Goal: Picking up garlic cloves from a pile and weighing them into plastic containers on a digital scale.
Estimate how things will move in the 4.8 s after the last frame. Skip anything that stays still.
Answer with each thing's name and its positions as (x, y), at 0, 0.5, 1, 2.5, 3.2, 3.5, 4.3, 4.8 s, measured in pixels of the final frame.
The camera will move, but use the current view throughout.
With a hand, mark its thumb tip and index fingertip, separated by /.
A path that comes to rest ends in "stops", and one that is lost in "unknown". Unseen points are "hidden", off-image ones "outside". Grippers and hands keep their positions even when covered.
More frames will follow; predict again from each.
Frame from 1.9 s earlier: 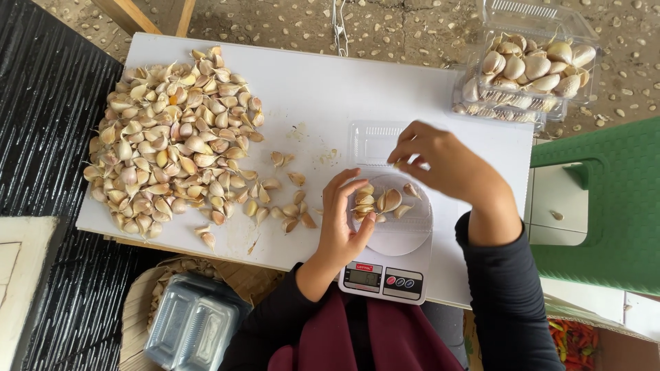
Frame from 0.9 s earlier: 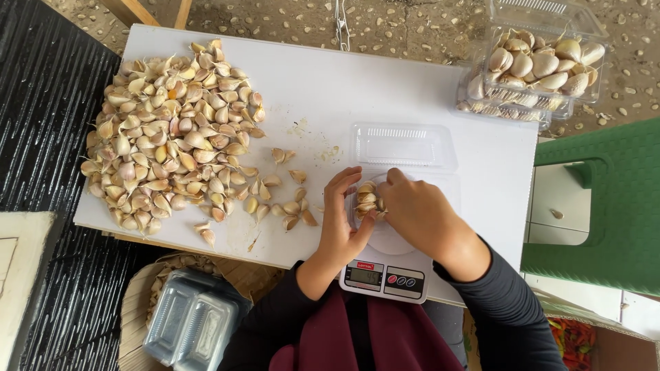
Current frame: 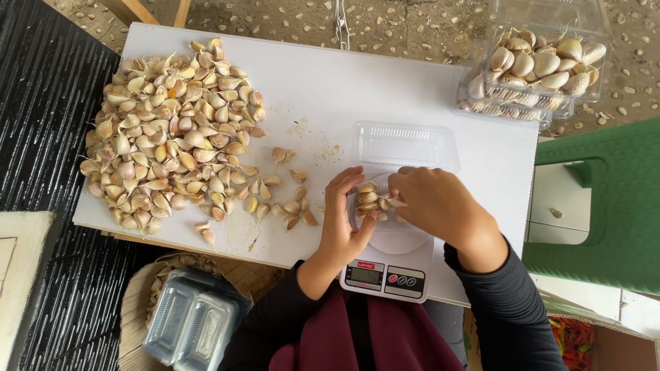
right hand: (404, 206)/(399, 198) (409, 204)/(396, 191) (409, 208)/(408, 211) (400, 190)/(397, 189) (398, 197)/(395, 195) (395, 202)/(391, 200) (388, 194)/(387, 191) (432, 194)/(427, 188)

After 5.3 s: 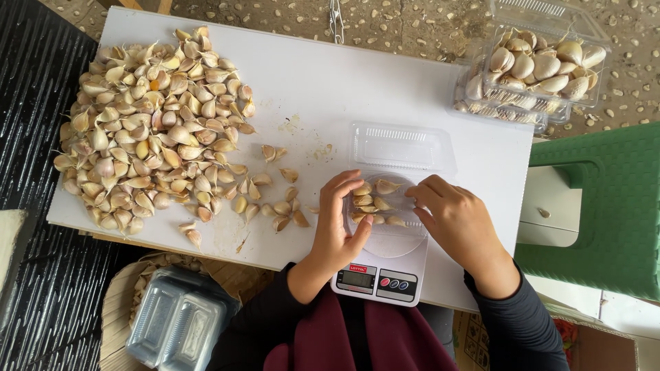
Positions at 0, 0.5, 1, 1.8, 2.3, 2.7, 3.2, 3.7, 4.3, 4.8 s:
right hand: (419, 208)/(415, 201) (383, 210)/(376, 205) (390, 205)/(384, 198) (394, 205)/(390, 197) (396, 208)/(392, 203) (393, 206)/(391, 204) (399, 221)/(397, 214) (390, 213)/(393, 214) (383, 212)/(379, 212) (393, 201)/(388, 198)

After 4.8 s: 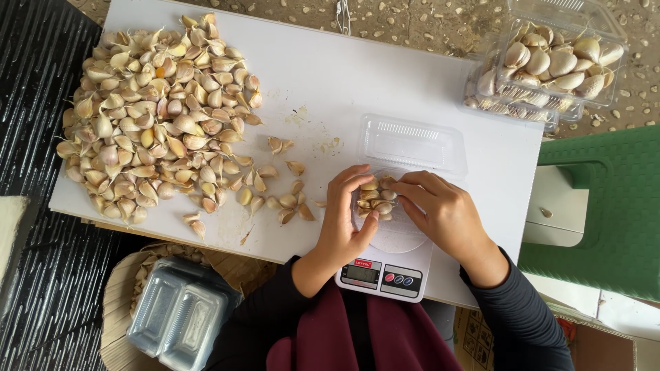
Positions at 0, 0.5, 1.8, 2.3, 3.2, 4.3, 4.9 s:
handful of garlic cloves: (291, 203) (291, 203) (294, 204) (297, 203) (291, 203) (289, 216) (288, 213)
left hand: (374, 212)/(373, 176) (368, 210)/(357, 176) (304, 233)/(280, 198) (305, 224)/(280, 197) (283, 215)/(279, 213) (255, 209)/(275, 181) (265, 201)/(280, 192)
right hand: (402, 195)/(397, 192) (399, 198)/(395, 193) (315, 220)/(279, 183) (320, 226)/(292, 186) (306, 208)/(292, 197) (288, 232)/(274, 222) (309, 195)/(298, 187)

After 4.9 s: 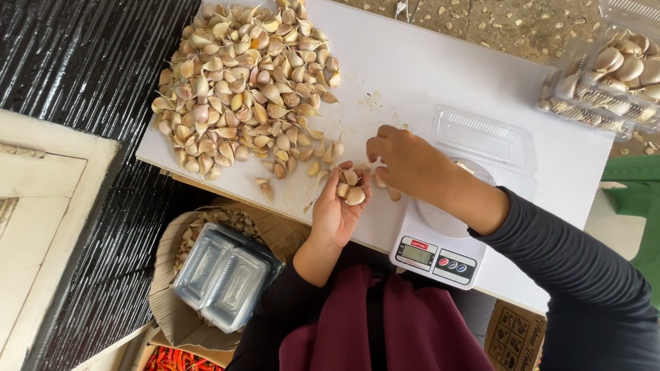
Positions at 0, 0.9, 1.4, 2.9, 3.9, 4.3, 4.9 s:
handful of garlic cloves: (350, 188) (342, 188) (339, 190) (346, 193) (424, 163) (421, 159) (418, 159)
garlic clove: (394, 193) (394, 193) (394, 193) (369, 183) (479, 175) hidden hidden
left hand: (335, 171)/(349, 165) (327, 171)/(339, 170) (328, 173)/(338, 172) (348, 179)/(347, 174) (445, 163)/(447, 155) (441, 160)/(441, 150) (438, 159)/(435, 152)
right hand: (383, 168)/(373, 160) (383, 174)/(371, 163) (357, 169)/(348, 161) (388, 193)/(386, 189) (485, 177)/(494, 174) (479, 178)/(480, 174) (475, 184)/(472, 182)

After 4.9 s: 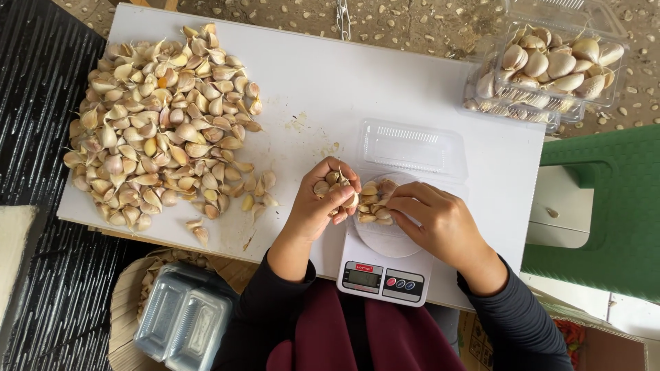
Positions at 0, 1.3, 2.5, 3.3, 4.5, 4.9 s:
handful of garlic cloves: (334, 191) (333, 186) (336, 188) (336, 188) (337, 188) (350, 201)
left hand: (352, 189)/(352, 179) (358, 189)/(350, 179) (363, 190)/(353, 178) (362, 190)/(351, 177) (363, 190)/(353, 178) (373, 193)/(363, 184)
right hand: (395, 208)/(392, 208) (401, 194)/(398, 193) (393, 202)/(382, 206) (393, 201)/(385, 199) (394, 210)/(397, 209) (392, 208)/(392, 197)

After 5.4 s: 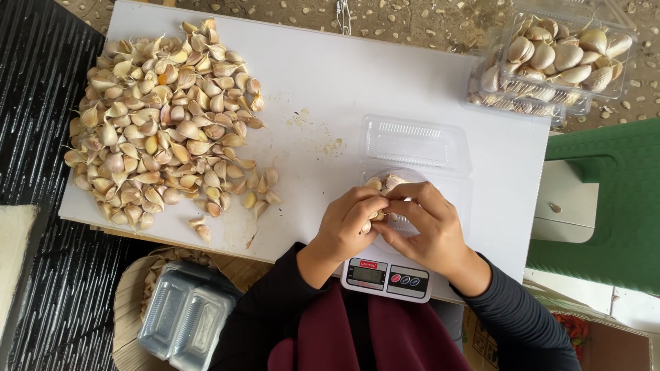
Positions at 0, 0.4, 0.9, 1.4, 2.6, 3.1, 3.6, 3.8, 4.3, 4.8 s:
handful of garlic cloves: (369, 215) (371, 218) (360, 212) (349, 199) (346, 197) (347, 197) (348, 197) (348, 197) (350, 199) (368, 214)
left hand: (390, 209)/(386, 202) (388, 209)/(388, 203) (383, 199)/(377, 196) (373, 188)/(364, 186) (370, 187)/(361, 183) (371, 187)/(362, 184) (371, 188)/(362, 184) (371, 188)/(362, 184) (372, 189)/(365, 186) (384, 197)/(389, 186)
right hand: (376, 220)/(384, 207) (376, 221)/(385, 206) (408, 202)/(411, 202) (431, 201)/(427, 188) (410, 203)/(414, 202) (408, 201)/(403, 198) (415, 212)/(410, 196) (415, 206)/(408, 193) (405, 204)/(402, 193) (382, 217)/(384, 196)

